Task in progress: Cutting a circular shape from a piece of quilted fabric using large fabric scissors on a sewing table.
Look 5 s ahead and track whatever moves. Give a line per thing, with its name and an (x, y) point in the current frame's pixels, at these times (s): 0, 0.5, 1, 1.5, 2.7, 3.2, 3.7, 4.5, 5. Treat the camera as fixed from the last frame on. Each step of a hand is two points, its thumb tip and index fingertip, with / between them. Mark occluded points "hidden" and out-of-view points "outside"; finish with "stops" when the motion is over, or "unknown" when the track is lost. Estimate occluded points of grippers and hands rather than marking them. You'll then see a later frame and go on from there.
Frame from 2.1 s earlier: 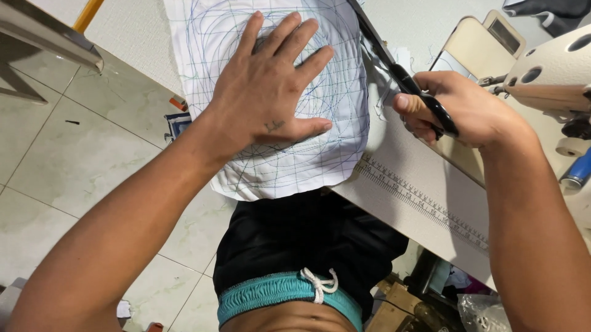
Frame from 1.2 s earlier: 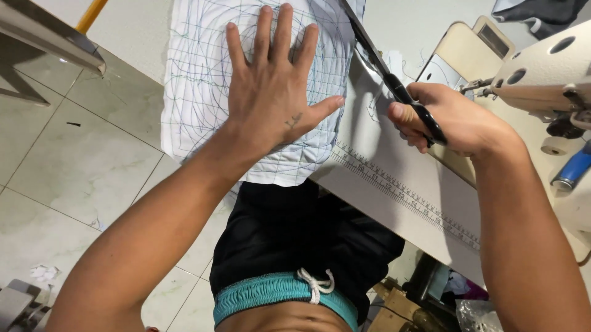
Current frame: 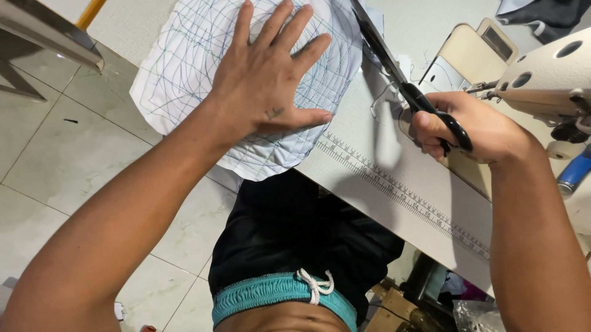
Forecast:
white quilted fabric with blue stitching: (254, 69) (254, 68) (253, 67) (236, 51) (237, 48) (236, 47) (237, 49) (238, 47) (243, 51)
large black fabric scissors: (404, 85) (403, 88) (397, 79) (405, 94) (392, 83) (389, 77) (387, 73) (389, 70) (393, 76)
left hand: (334, 118)/(328, 33) (331, 119)/(328, 35) (331, 120)/(329, 36) (302, 120)/(320, 43) (331, 74)/outside (332, 77)/outside (332, 83)/(299, 4) (327, 101)/(310, 23) (322, 116)/(317, 35)
right hand: (407, 119)/(432, 135) (400, 125)/(415, 136) (390, 111)/(416, 125) (401, 133)/(418, 140) (387, 115)/(404, 129) (375, 105)/(405, 121) (375, 101)/(406, 116) (380, 97)/(398, 115) (389, 104)/(425, 131)

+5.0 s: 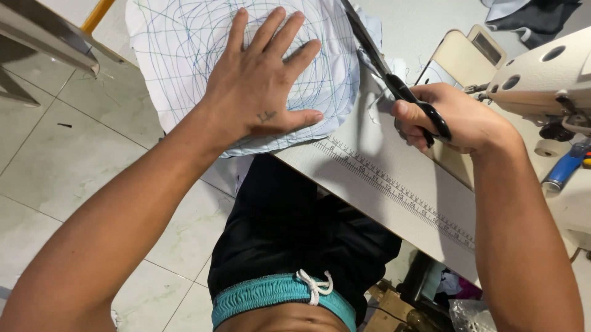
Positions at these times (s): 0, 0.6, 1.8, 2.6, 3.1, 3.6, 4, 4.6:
white quilted fabric with blue stitching: (245, 55) (247, 54) (241, 47) (241, 43) (240, 36) (242, 35) stops
left hand: (322, 118)/(316, 40) (312, 130)/(318, 52) (326, 87)/(286, 10) (318, 97)/(286, 6) (310, 97)/(289, 0) (304, 99)/(292, 3) (301, 100)/(292, 7) (291, 92)/(291, 7)
right hand: (387, 106)/(420, 131) (382, 101)/(413, 122) (385, 115)/(411, 127) (394, 114)/(425, 132) (395, 112)/(419, 124) (392, 115)/(418, 127) (388, 113)/(415, 127) (387, 118)/(404, 123)

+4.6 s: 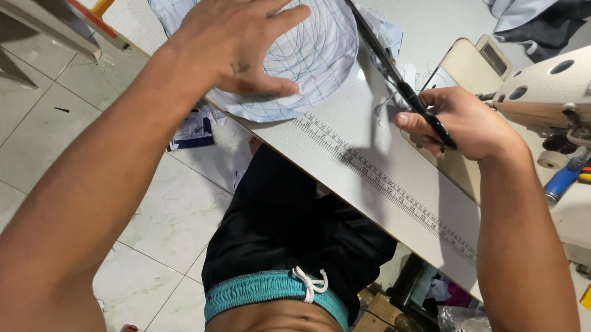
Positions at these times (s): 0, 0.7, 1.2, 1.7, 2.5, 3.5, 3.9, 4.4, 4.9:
white quilted fabric with blue stitching: (257, 28) (253, 25) (253, 29) (251, 28) (252, 31) (261, 43) (260, 56) (260, 60) (247, 45)
large black fabric scissors: (401, 86) (390, 77) (382, 65) (372, 50) (360, 33) (370, 39) (387, 58) (390, 71) (391, 74)
left hand: (299, 91)/(304, 7) (333, 82)/(298, 1) (333, 83)/(299, 2) (334, 84)/(299, 2) (329, 94)/(301, 7) (325, 127)/(312, 44) (293, 150)/(307, 70) (285, 153)/(304, 77) (296, 112)/(293, 60)
right hand: (392, 122)/(408, 128) (380, 106)/(404, 120) (371, 93)/(397, 109) (358, 76)/(392, 98) (345, 55)/(381, 84) (364, 64)/(390, 84) (386, 86)/(405, 102) (380, 97)/(405, 113) (381, 102)/(407, 112)

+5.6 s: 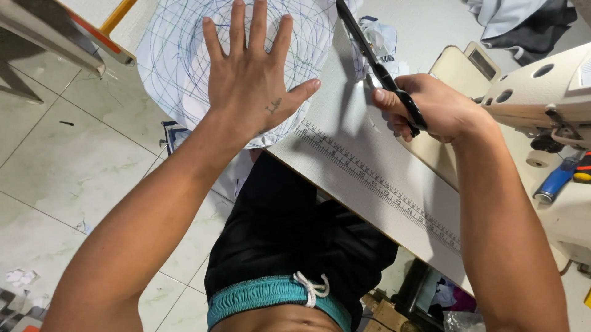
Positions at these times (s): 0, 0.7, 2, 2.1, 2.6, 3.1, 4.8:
white quilted fabric with blue stitching: (238, 51) (232, 47) (228, 41) (228, 37) (225, 40) (226, 40) hidden
large black fabric scissors: (379, 70) (387, 80) (390, 79) (386, 74) (381, 71) (385, 73) (376, 72)
left hand: (319, 83)/(286, 16) (306, 96)/(287, 23) (292, 99)/(288, 23) (292, 99)/(288, 23) (291, 100)/(287, 24) (288, 102)/(287, 25) unknown
right hand: (368, 94)/(394, 110) (388, 107)/(407, 120) (388, 103)/(410, 115) (386, 100)/(407, 113) (380, 98)/(399, 111) (382, 101)/(403, 110) (367, 98)/(398, 116)

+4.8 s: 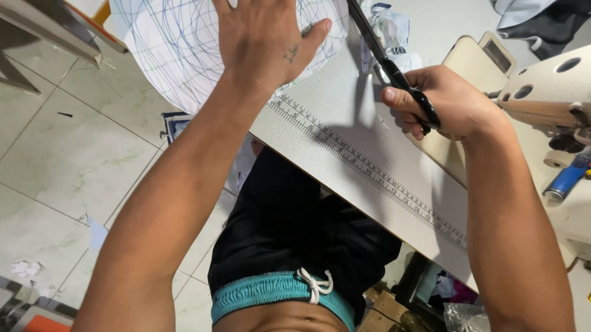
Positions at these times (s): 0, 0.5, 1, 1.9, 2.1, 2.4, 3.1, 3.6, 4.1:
white quilted fabric with blue stitching: hidden (229, 21) (231, 19) (243, 23) (250, 29) (251, 35) (236, 31) stops
large black fabric scissors: (388, 66) (381, 55) (374, 41) (381, 43) (380, 40) (375, 40) (436, 172) (471, 184) (451, 184)
bunch of fabric trimmings: (388, 33) (388, 33) (388, 33) (388, 33) (388, 33) (388, 33) (420, 41) (354, 119) (290, 196)
right hand: (377, 94)/(410, 113) (365, 77)/(400, 96) (357, 69)/(387, 83) (362, 73)/(395, 87) (362, 80)/(391, 88) (355, 79)/(387, 89) (404, 225)/(418, 223) (441, 241)/(434, 228) (420, 240)/(422, 229)

